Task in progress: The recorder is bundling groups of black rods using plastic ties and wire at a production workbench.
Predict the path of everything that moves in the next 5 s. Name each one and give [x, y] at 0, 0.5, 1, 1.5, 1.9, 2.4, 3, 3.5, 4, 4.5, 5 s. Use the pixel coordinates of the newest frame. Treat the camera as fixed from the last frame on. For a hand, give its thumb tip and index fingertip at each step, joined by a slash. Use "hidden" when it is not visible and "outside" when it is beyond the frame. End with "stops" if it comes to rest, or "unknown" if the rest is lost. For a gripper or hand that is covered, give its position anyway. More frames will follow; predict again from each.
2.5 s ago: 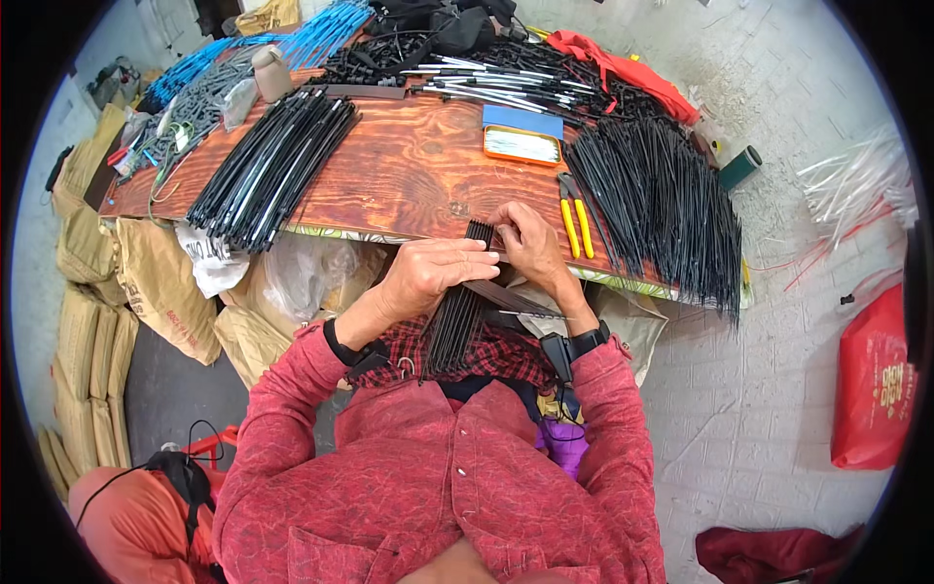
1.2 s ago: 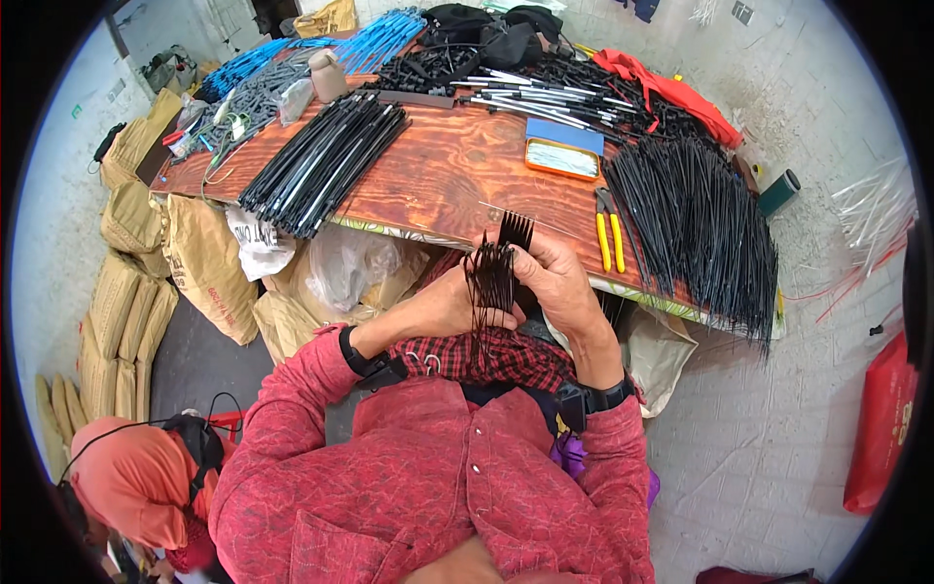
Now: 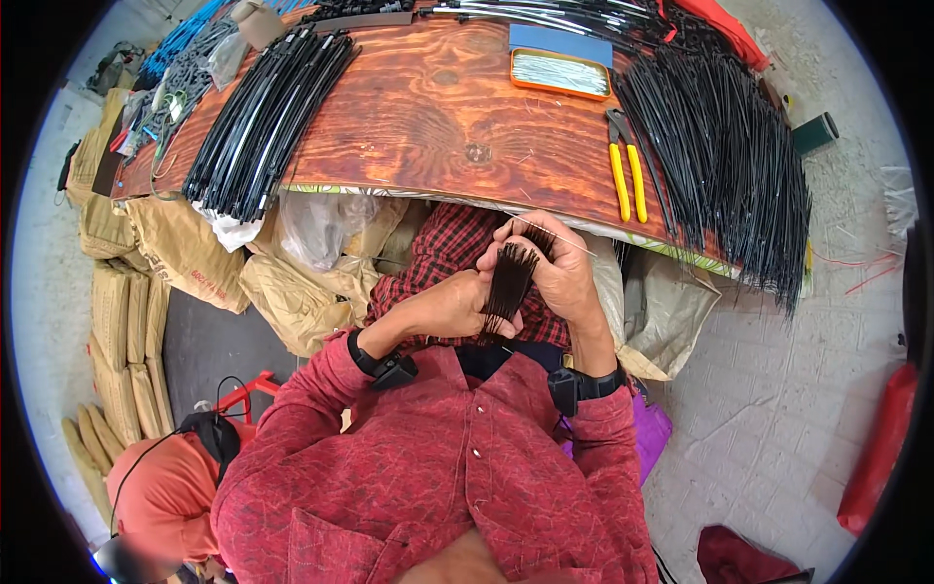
bundle of thin black rods: [512, 277] [497, 278] [496, 278] [496, 281] [498, 280] [505, 283] [508, 305] [548, 294] [591, 252] [518, 367] [543, 294]
thin silver wire: [549, 234] [530, 233] [537, 236] [538, 238] [540, 238] [519, 239] [510, 257] [573, 249] [612, 196] [548, 342] [558, 265]
left hand: [511, 338]/[516, 323] [512, 337]/[519, 321] [510, 337]/[516, 317] [510, 339]/[517, 327] [509, 342]/[515, 334] [511, 345]/[514, 335] [497, 337]/[498, 322] [513, 305]/[536, 258] [558, 275]/[571, 235] [492, 362]/[529, 331] [524, 267]/[533, 269]
right hand: [506, 246]/[498, 230] [516, 230]/[504, 213] [518, 231]/[503, 224] [520, 236]/[505, 227] [523, 235]/[502, 228] [545, 234]/[485, 243] [486, 283]/[474, 288] [543, 264]/[514, 279] [587, 216]/[556, 238] [513, 348]/[492, 354] [534, 280]/[510, 288]

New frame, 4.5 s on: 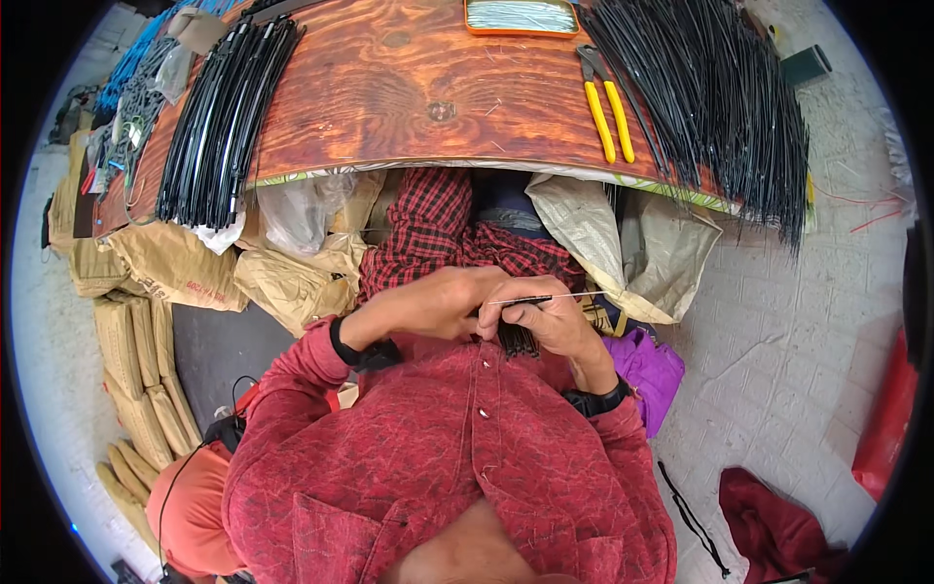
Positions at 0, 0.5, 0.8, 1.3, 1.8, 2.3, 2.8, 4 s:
bundle of thin black rods: [515, 327] [529, 251] [522, 257] [524, 257] [528, 244] [558, 243] [590, 252] [580, 272]
thin silver wire: [543, 298] [542, 218] [522, 220] [526, 207] [526, 191] [566, 187] [609, 203] [609, 225]
left hand: [489, 323]/[523, 287] [505, 226]/[515, 226] [507, 208]/[498, 218] [503, 197]/[488, 210] [491, 181]/[484, 193] [528, 95]/[524, 101] [546, 46]/[540, 42] [388, 251]/[401, 258]
right hand: [505, 311]/[486, 319] [518, 237]/[494, 247] [511, 244]/[486, 244] [524, 235]/[490, 238] [532, 220]/[499, 219] [569, 209]/[539, 218] [604, 218]/[578, 225] [596, 239]/[574, 250]

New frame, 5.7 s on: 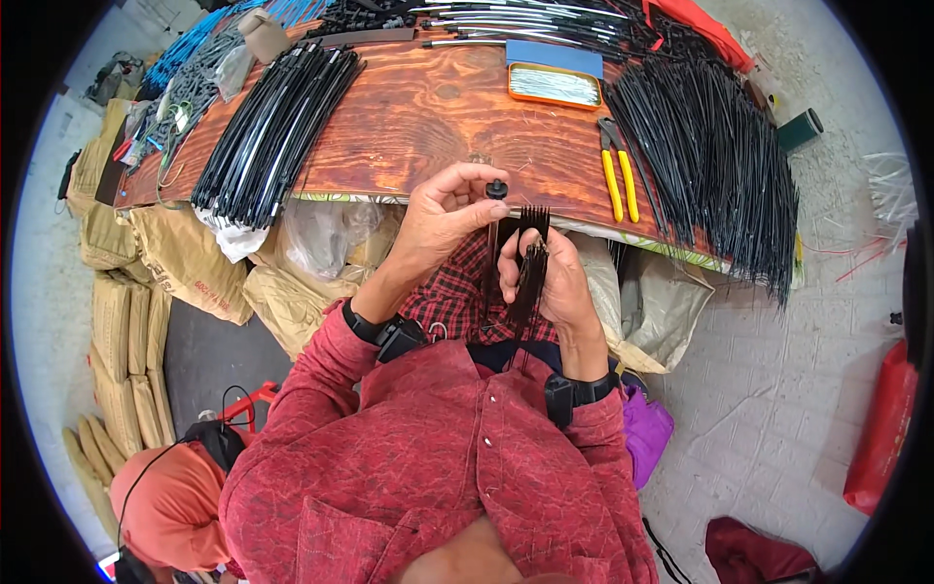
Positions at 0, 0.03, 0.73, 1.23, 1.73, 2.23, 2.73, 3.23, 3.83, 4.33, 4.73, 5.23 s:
bundle of thin black rods: [530, 272] [531, 272] [526, 271] [527, 273] [526, 273] [520, 270] [520, 273] [507, 274] [504, 275] [504, 266] [485, 228] [414, 231]
metal shaft with black cap: [493, 231] [494, 231] [505, 235] [503, 239] [503, 240] [505, 235] [510, 240] [502, 238] [498, 237] [491, 234] [476, 190] [406, 197]
thin silver wire: [528, 210] [529, 211] [528, 210] [527, 213] [528, 213] [515, 207] [512, 213] [508, 213] [507, 210] [503, 204] [485, 159] [422, 177]
left hand: [498, 207]/[505, 174] [498, 207]/[506, 174] [505, 215]/[512, 180] [507, 221]/[513, 187] [504, 228]/[513, 195] [508, 216]/[517, 191] [508, 230]/[522, 198] [504, 221]/[514, 195] [496, 212]/[511, 194] [489, 204]/[502, 187] [466, 163]/[482, 138] [396, 188]/[404, 160]
right hand: [537, 229]/[505, 247] [537, 230]/[506, 248] [532, 228]/[505, 243] [529, 231]/[505, 245] [531, 230]/[503, 245] [521, 226]/[493, 246] [526, 229]/[488, 242] [514, 233]/[506, 250] [511, 232]/[505, 255] [506, 226]/[480, 253] [485, 187]/[471, 212] [416, 204]/[431, 215]

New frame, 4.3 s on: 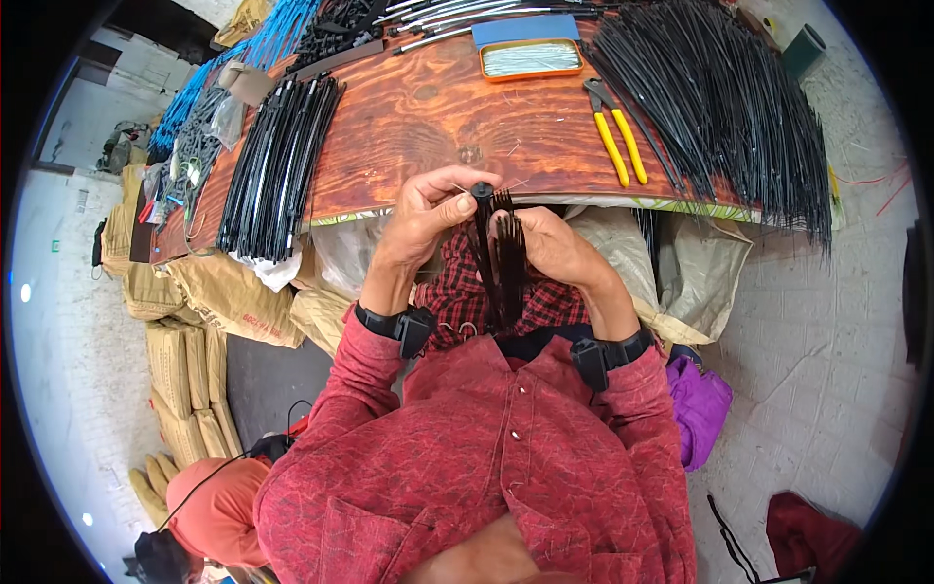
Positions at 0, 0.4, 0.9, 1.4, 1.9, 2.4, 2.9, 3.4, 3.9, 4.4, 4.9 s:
bundle of thin black rods: [508, 257] [474, 223] [411, 239] [410, 248] [410, 260] [417, 247] [411, 229] [402, 226] [401, 234] stops
metal shaft with black cap: [485, 228] [455, 187] [393, 208] [387, 228] [385, 242] [394, 232] [401, 203] [390, 202] [383, 210] [376, 209] [375, 209]
thin silver wire: [492, 194] [459, 153] [407, 185] [402, 202] [397, 214] [402, 201] [390, 176] [396, 175] [394, 184] [386, 186] [387, 187]
left hand: [473, 198]/[489, 177] [436, 164]/[451, 134] [380, 203]/[385, 174] [373, 218]/[384, 204] [376, 231]/[379, 225] [382, 222]/[379, 210] [373, 190]/[384, 165] [371, 199]/[376, 169] [359, 202]/[375, 176] stops
right hand: [498, 216]/[483, 247] [463, 182]/[463, 209] [407, 212]/[429, 218] [411, 237]/[414, 232] [417, 245]/[423, 243] [428, 196]/[418, 208] [404, 217]/[405, 202] [396, 217]/[413, 207] [403, 219]/[416, 215] [396, 215]/[407, 208] [398, 214]/[416, 216]

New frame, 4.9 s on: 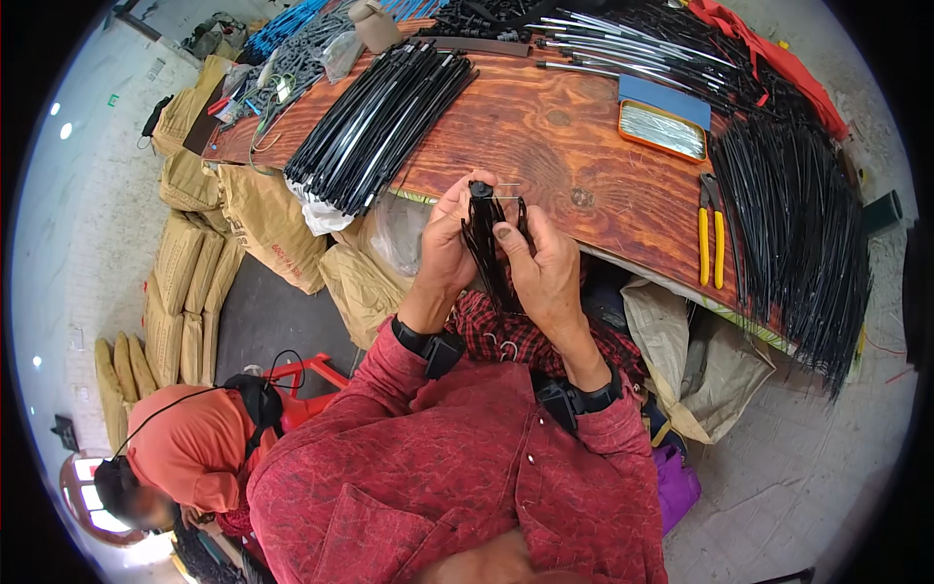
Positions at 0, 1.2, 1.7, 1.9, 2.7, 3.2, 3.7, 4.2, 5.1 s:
thin silver wire: [504, 196] [509, 199] [508, 194] [498, 185] [502, 202] [496, 218] [501, 226] [496, 220] [501, 231]
left hand: [466, 197]/[487, 179] [476, 202]/[490, 183] [482, 211]/[480, 169] [474, 199]/[466, 161] [471, 209]/[482, 173] [467, 238]/[493, 176] [488, 234]/[492, 184] [479, 223]/[488, 186] [490, 241]/[507, 204]
right hand: [501, 225]/[515, 234] [505, 233]/[517, 228] [502, 244]/[509, 233] [500, 252]/[507, 236] [506, 238]/[517, 236] [499, 251]/[512, 253] [502, 265]/[514, 261] [502, 267]/[510, 252] [509, 254]/[513, 251]

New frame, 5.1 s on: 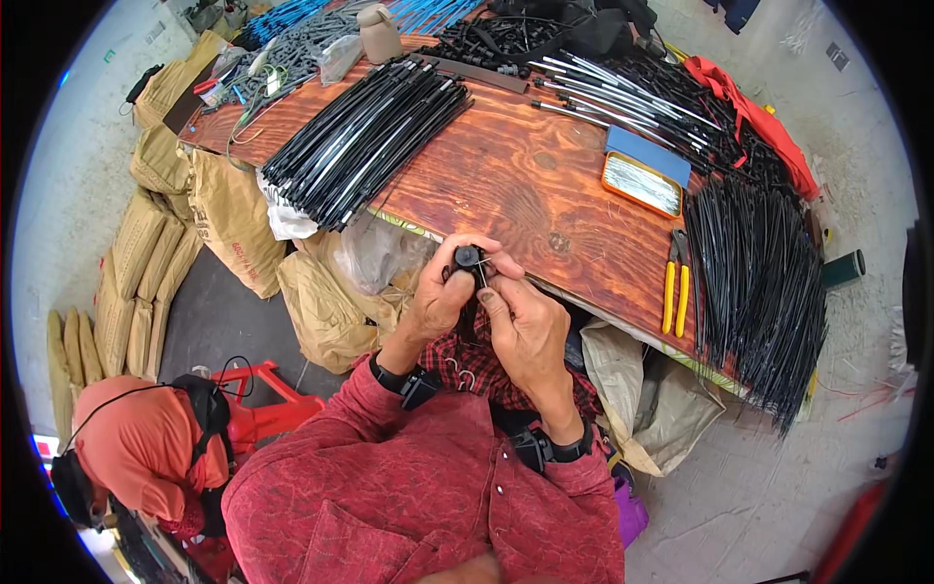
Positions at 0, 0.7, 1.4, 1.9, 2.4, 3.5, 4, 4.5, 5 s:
bundle of thin black rods: [468, 288] [489, 279] [495, 280] [499, 275] [501, 285] [500, 271] [506, 279] [490, 278] [497, 275]
metal shaft with black cap: [467, 264] [495, 263] [501, 266] [507, 260] [509, 272] [507, 258] [512, 267] [494, 266] [504, 263]
thin silver wire: [483, 269] [513, 271] [517, 273] [525, 266] [528, 274] [529, 263] [536, 273] [517, 273] [527, 269]
left hand: [475, 279]/[492, 242] [515, 288]/[518, 243] [516, 288]/[525, 244] [524, 286]/[528, 239] [524, 300]/[534, 253] [524, 280]/[525, 241] [530, 295]/[533, 244] [515, 291]/[520, 257] [527, 293]/[525, 258]
right hand: [488, 291]/[491, 289] [505, 298]/[511, 291] [527, 285]/[531, 273] [533, 278]/[541, 263] [546, 271]/[534, 287] [545, 268]/[547, 259] [538, 300]/[543, 285] [515, 300]/[516, 287] [670, 291]/[687, 289]

